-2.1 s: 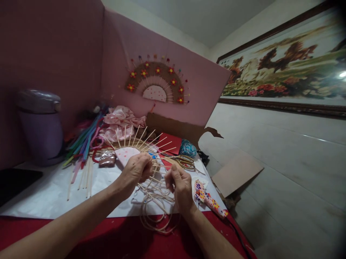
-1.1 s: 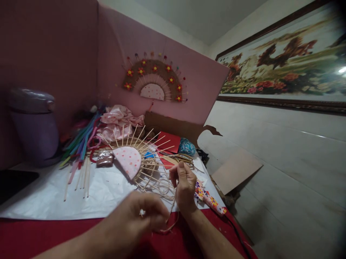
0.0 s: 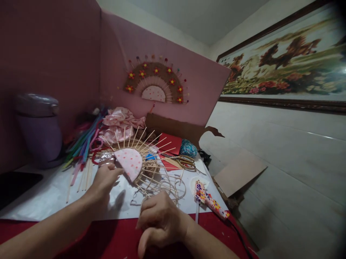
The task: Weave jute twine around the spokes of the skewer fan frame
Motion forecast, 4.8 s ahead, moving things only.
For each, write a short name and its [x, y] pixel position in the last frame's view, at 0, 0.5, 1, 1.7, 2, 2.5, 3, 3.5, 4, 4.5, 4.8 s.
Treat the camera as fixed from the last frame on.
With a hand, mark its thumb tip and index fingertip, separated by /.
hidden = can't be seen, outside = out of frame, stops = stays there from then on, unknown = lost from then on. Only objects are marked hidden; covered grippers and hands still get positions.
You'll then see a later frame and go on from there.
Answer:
skewer fan frame with pink dotted center: [134, 161] [135, 157] [131, 148] [127, 152] [126, 152] [122, 148] [121, 147] [118, 145] [122, 148] [123, 149] [129, 154]
loose jute twine strand: [167, 189] [170, 184] [159, 200] [155, 207] [156, 206] stops
right hand: [139, 234]/[143, 235] [135, 211]/[135, 207] [206, 166]/[197, 173] [158, 181]/[157, 186] [163, 176]/[162, 179] [179, 165]/[180, 160] [176, 166]/[175, 164] [170, 177]/[169, 173] [187, 161]/[189, 160] [180, 162]/[181, 162] [168, 166]/[170, 168]

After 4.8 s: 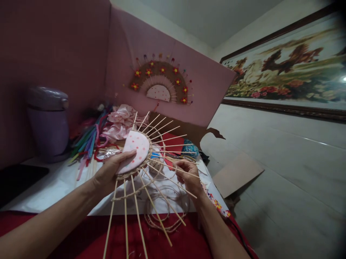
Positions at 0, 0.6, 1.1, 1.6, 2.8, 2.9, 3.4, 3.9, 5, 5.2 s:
skewer fan frame with pink dotted center: [140, 152] [147, 174] [145, 171] [145, 170] [138, 161] [138, 162] [139, 161] [139, 162] [138, 164] [136, 159]
left hand: [138, 154]/[142, 153] [145, 170]/[150, 169] [146, 165]/[148, 163] [143, 162]/[148, 160] [137, 152]/[141, 150] [136, 151]/[140, 150] [135, 149]/[142, 149] [136, 150]/[142, 148] [133, 150]/[141, 149] [130, 148]/[138, 146]
right hand: [174, 165]/[175, 167] [169, 168]/[170, 169] [165, 171]/[166, 172] [159, 179]/[160, 180] [195, 163]/[191, 161] [182, 169]/[180, 165] [173, 172]/[173, 166] [178, 171]/[173, 165] [187, 166]/[183, 158] [214, 167]/[211, 166]

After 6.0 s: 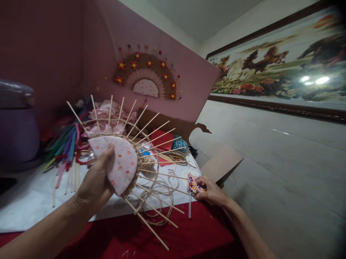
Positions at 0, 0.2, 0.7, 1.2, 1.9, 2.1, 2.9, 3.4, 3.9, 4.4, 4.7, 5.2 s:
skewer fan frame with pink dotted center: [124, 160] [125, 161] [125, 161] [124, 161] [125, 164] [126, 164] [129, 167] [135, 171] stops
floral patterned hot glue gun: [198, 188] [197, 187] [198, 186] [200, 187] [200, 191] [201, 186] [218, 167] [187, 177] [183, 173] stops
left hand: [116, 150]/[122, 144] [116, 150]/[121, 145] [117, 151]/[122, 146] [118, 152]/[123, 148] [123, 155]/[127, 150] [123, 155]/[127, 150] [126, 157]/[130, 154] [133, 160]/[135, 159] [131, 159]/[137, 160] [135, 160]/[137, 160] stops

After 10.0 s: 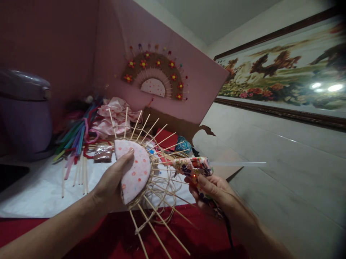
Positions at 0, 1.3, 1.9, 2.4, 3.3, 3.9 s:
floral patterned hot glue gun: [195, 168] [203, 191] [218, 206] stops
left hand: [138, 157]/[142, 155] [134, 154]/[139, 153] [138, 156]/[143, 156] [137, 154]/[147, 156] [139, 157]/[147, 157] [141, 158]/[149, 159]
right hand: [196, 175]/[195, 191] [205, 199]/[202, 190] [208, 163]/[206, 164] [202, 157]/[199, 159] [181, 175]/[184, 179] [180, 176]/[184, 178]

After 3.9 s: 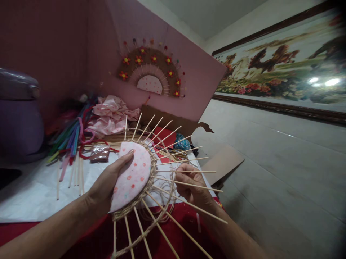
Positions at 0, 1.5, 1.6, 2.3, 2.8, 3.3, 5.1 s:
left hand: [137, 158]/[145, 158] [141, 163]/[148, 164] [141, 163]/[148, 164] [141, 163]/[149, 164] stops
right hand: [177, 175]/[181, 177] [174, 172]/[178, 176] [173, 173]/[177, 178] [174, 176]/[177, 181] [174, 178]/[179, 187] [175, 181]/[176, 184] [176, 187]/[182, 188]

